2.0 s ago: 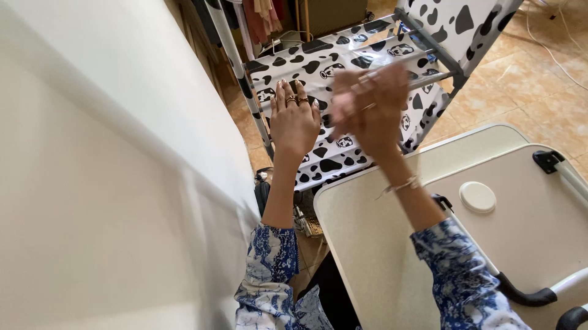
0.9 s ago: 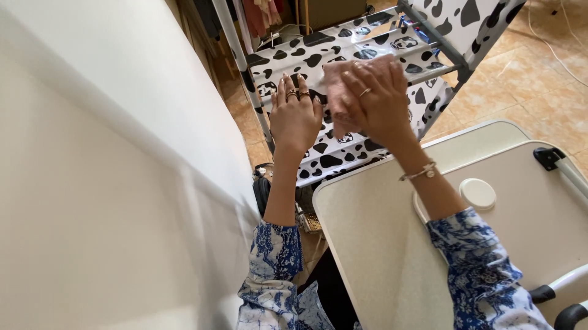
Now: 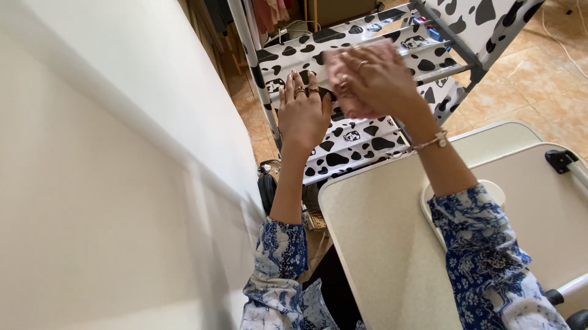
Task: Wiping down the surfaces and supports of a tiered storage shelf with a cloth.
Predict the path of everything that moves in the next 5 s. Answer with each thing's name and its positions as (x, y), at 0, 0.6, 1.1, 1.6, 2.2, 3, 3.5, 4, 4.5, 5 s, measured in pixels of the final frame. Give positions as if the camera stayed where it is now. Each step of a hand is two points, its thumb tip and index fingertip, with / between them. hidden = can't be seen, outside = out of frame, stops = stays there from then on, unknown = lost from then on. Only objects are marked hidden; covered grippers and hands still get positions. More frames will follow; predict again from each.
pink cleaning cloth: (363, 78) (367, 81) (334, 58) (338, 59) (368, 87) (359, 51) (365, 71) (421, 72) (381, 86) (430, 71)
left hand: (328, 93)/(308, 73) (321, 96)/(296, 73) (323, 98)/(299, 77) (316, 96)/(299, 80) (325, 88)/(319, 72) (322, 97)/(319, 73) (321, 93)/(314, 73) (322, 94)/(314, 71) (343, 91)/(336, 68) (353, 90)/(341, 66)
right hand: (344, 78)/(343, 56) (348, 86)/(343, 65) (306, 57)/(303, 37) (311, 57)/(310, 41) (345, 96)/(349, 78) (332, 49)/(340, 28) (339, 77)/(350, 53) (410, 86)/(410, 70) (358, 92)/(367, 77) (419, 72)/(417, 56)

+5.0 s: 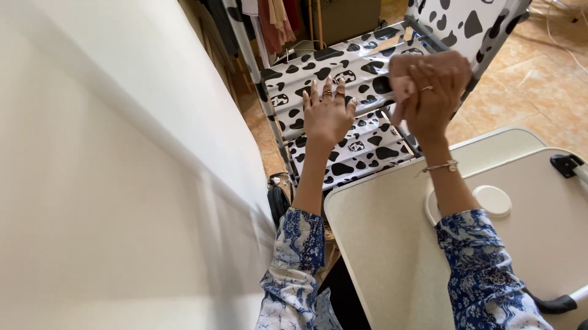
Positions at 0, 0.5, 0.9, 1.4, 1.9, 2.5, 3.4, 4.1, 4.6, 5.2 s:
pink cleaning cloth: (426, 80) (420, 83) (410, 87) (430, 81) (384, 89) (416, 77) (412, 67) (363, 69) (398, 53) (396, 65)
left hand: (352, 101)/(340, 79) (352, 104)/(342, 80) (352, 105)/(343, 82) (352, 106)/(344, 82) (354, 100)/(342, 95) (348, 108)/(337, 81) (353, 107)/(329, 78) (351, 101)/(328, 82) stops
right hand: (415, 81)/(413, 67) (396, 96)/(402, 77) (394, 95)/(394, 81) (413, 93)/(415, 75) (360, 88)/(357, 74) (389, 80)/(385, 65) (383, 58)/(388, 42) (332, 67)/(329, 55) (370, 47)/(370, 32) (357, 68)/(363, 48)

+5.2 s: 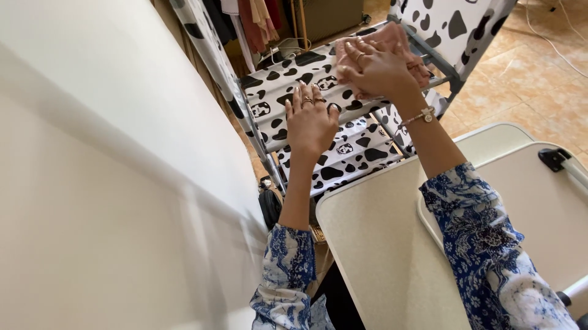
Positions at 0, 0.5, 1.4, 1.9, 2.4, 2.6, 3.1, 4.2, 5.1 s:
pink cleaning cloth: (381, 62) (351, 87) (324, 84) (302, 73) (303, 80) (305, 84) (308, 109) (284, 80) (293, 114)
left hand: (333, 106)/(312, 85) (319, 91)/(304, 70) (350, 79)/(326, 61) (322, 61)/(298, 46) (341, 82)/(305, 60) (342, 91)/(301, 67) (344, 124)/(310, 87) (308, 73)/(282, 65) (319, 107)/(301, 82)
right hand: (342, 67)/(348, 46) (328, 93)/(323, 83) (365, 57)/(361, 57) (354, 66)/(353, 59) (352, 71)/(354, 60) (352, 70)/(353, 60) (346, 75)/(348, 60) (345, 81)/(345, 61) (320, 84)/(321, 67)

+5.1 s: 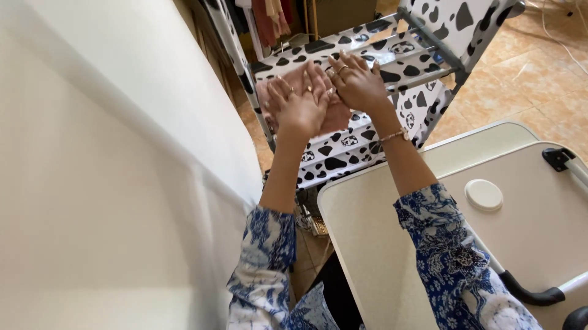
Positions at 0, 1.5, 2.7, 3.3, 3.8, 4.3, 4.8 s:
pink cleaning cloth: (302, 99) (290, 91) (290, 74) (289, 81) (298, 109) (298, 96) (290, 74)
left hand: (329, 93)/(312, 68) (313, 69)/(307, 55) (307, 58)/(288, 53) (313, 61)/(288, 55) (327, 102)/(299, 75) (327, 77)/(300, 62) (316, 55)/(293, 41)

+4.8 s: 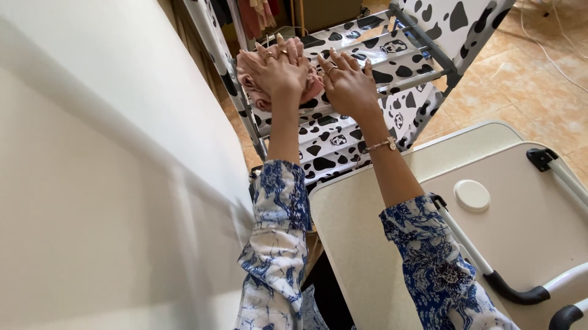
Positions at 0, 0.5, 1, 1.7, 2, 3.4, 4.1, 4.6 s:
pink cleaning cloth: (277, 73) (283, 84) (294, 110) (285, 80) (276, 73) (327, 102) (313, 103) (297, 110)
left hand: (304, 54)/(280, 39) (313, 73)/(287, 49) (329, 104)/(301, 76) (306, 67)/(281, 53) (302, 50)/(278, 41) (304, 121)/(309, 99) (271, 141)/(233, 99) (286, 146)/(242, 95)
right hand: (322, 74)/(322, 54) (325, 74)/(322, 54) (323, 74)/(323, 54) (325, 75)/(324, 53) (327, 73)/(325, 54) (312, 95)/(318, 91) (292, 120)/(293, 99) (274, 129)/(272, 114)

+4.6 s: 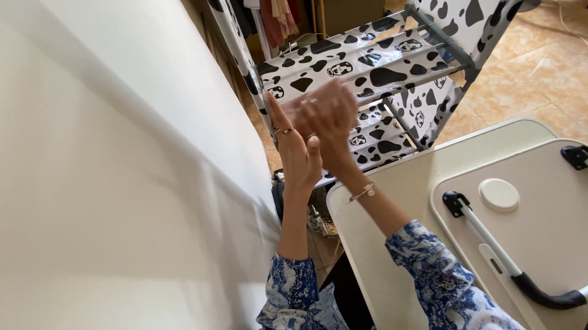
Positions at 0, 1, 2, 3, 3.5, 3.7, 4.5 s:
pink cleaning cloth: (318, 110) (357, 97) (400, 89) (434, 76) (358, 102) (357, 104) (354, 106)
left hand: (310, 141)/(268, 96) (323, 123)/(315, 109) (324, 127)/(317, 112) (324, 128)/(317, 112) stops
right hand: (296, 128)/(295, 114) (329, 119)/(337, 96) (366, 102)/(376, 80) (417, 86)/(424, 67) (338, 119)/(346, 97) (341, 123)/(342, 99) (337, 127)/(340, 103)

